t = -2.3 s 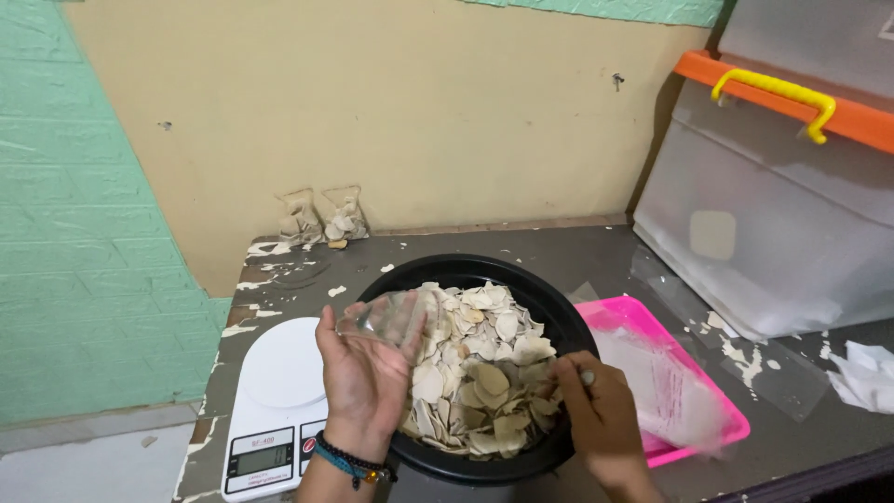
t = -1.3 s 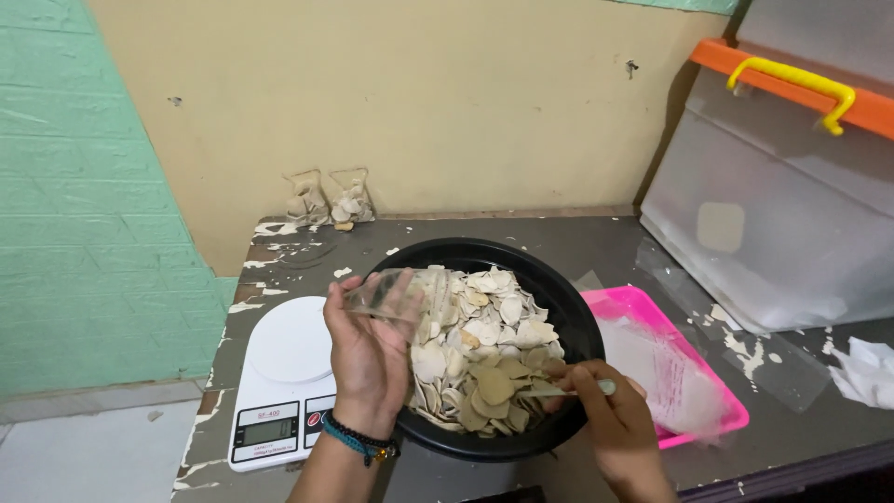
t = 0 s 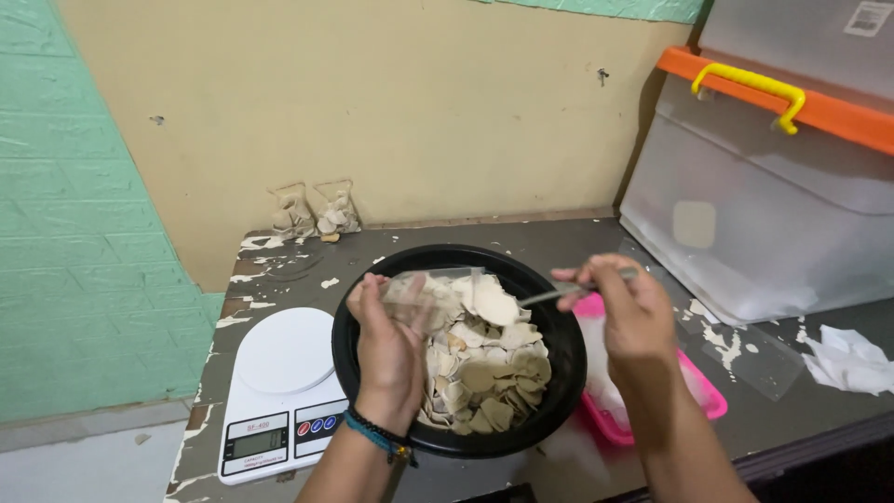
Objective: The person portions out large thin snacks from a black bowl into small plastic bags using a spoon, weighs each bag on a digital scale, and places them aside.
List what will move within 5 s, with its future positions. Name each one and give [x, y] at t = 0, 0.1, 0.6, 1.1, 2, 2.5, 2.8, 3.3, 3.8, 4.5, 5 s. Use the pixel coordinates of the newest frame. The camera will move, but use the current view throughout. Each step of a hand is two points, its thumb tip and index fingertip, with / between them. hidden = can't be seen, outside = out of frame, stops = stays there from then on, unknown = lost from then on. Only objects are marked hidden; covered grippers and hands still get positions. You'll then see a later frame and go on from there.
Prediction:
small clear plastic bag: [423, 296] [428, 299] [379, 287] [380, 294] [388, 297] [392, 298] [395, 299] [400, 297] [418, 295] [429, 286] [418, 280]
metal spoon: [548, 295] [526, 284] [539, 290] [526, 381] [515, 398] [513, 383] [515, 389] [528, 380] [500, 279] [501, 255] [553, 350]
left hand: [365, 283]/[384, 285] [374, 284]/[392, 287] [316, 296]/[354, 291] [315, 299]/[351, 299] [324, 298]/[357, 297] [327, 298]/[357, 302] [333, 296]/[361, 301] [336, 296]/[362, 298] [362, 289]/[399, 282] [416, 297]/[440, 292] [373, 285]/[415, 285]
right hand: [591, 266]/[577, 286] [565, 253]/[554, 269] [588, 291]/[561, 305] [539, 372]/[526, 385] [536, 371]/[513, 372] [533, 358]/[513, 363] [551, 363]/[537, 384] [565, 354]/[557, 370] [535, 244]/[517, 258] [529, 240]/[519, 259] [577, 334]/[569, 361]

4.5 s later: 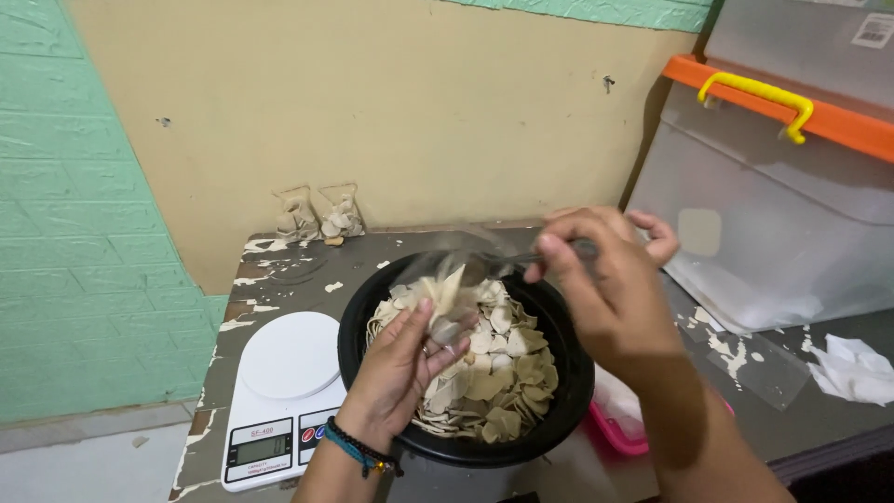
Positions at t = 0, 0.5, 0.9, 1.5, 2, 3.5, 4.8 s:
small clear plastic bag: [441, 291] [429, 284] [424, 279] [422, 281] [419, 276] [422, 279] [447, 279]
metal spoon: [520, 260] [565, 356] [556, 379] [533, 389] [527, 404] [522, 374] [528, 238]
left hand: [428, 302]/[452, 297] [384, 289]/[426, 289] [390, 291]/[424, 279] [406, 294]/[418, 287] [400, 297]/[404, 294] [413, 302]/[408, 282] [427, 301]/[449, 294]
right hand: [550, 245]/[538, 264] [590, 341]/[582, 368] [569, 364]/[554, 384] [548, 364]/[525, 368] [546, 386]/[529, 382] [545, 367]/[537, 374] [548, 246]/[563, 241]

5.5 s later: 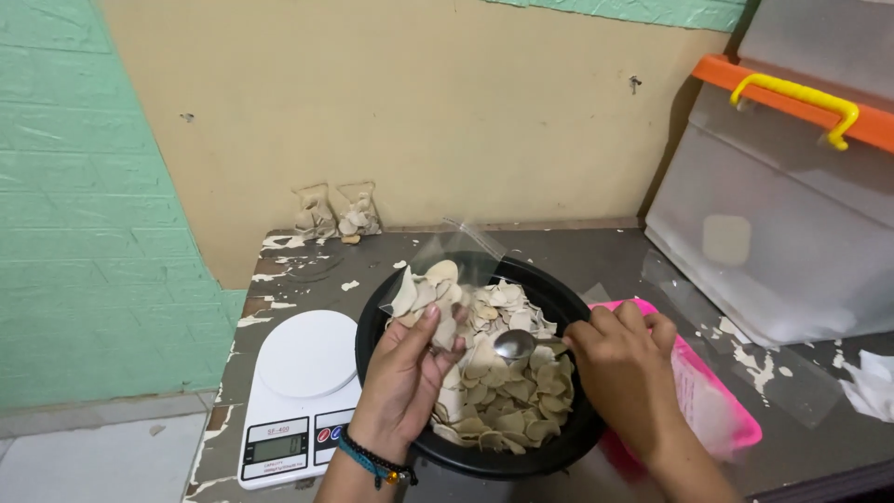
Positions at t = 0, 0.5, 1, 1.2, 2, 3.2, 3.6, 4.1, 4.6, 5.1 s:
small clear plastic bag: [440, 286] [433, 285] [430, 282] [431, 284] [458, 287] [483, 301] [376, 298] [295, 324] [303, 337] [305, 339]
metal spoon: [552, 342] [529, 362] [542, 381] [554, 373] [528, 255] [634, 252] [581, 347] [572, 374] [565, 375] [567, 369]
left hand: [438, 308]/[455, 299] [430, 302]/[445, 295] [431, 306]/[429, 290] [436, 312]/[424, 289] [457, 315]/[448, 311] [485, 346]/[470, 301] [372, 355]/[362, 300] [284, 346]/[285, 340] [297, 339]/[290, 339] [272, 324]/[261, 314]
right hand: [572, 336]/[579, 347] [537, 364]/[543, 367] [556, 372]/[547, 381] [583, 364]/[574, 375] [543, 233]/[556, 252] [687, 267]/[689, 262] [624, 361]/[616, 357] [614, 391]/[607, 386] [605, 392]/[600, 387] [605, 384]/[599, 383]

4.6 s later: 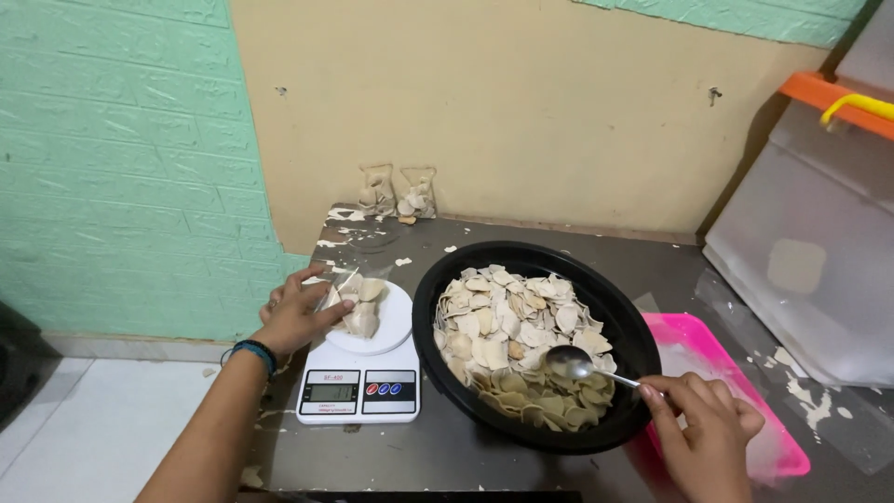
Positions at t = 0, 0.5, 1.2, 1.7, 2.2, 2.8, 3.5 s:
small clear plastic bag: [356, 302] [357, 304] [357, 304] [357, 304] [358, 301] [349, 262] [511, 286]
metal spoon: [606, 373] [609, 368] [611, 364] [612, 366] [615, 368] [569, 309] [558, 357]
left hand: [353, 301]/[345, 301] [333, 284]/[322, 275] [304, 272]/[295, 272] [320, 277]/[315, 281] [347, 274]/[337, 293] [316, 250]/[323, 253] [474, 252]/[482, 256]
right hand: [646, 395]/[641, 391] [647, 387]/[640, 387] [650, 384]/[644, 383] [652, 387]/[646, 381] [659, 390]/[652, 384] [593, 313]/[596, 309] [577, 357]/[574, 361]

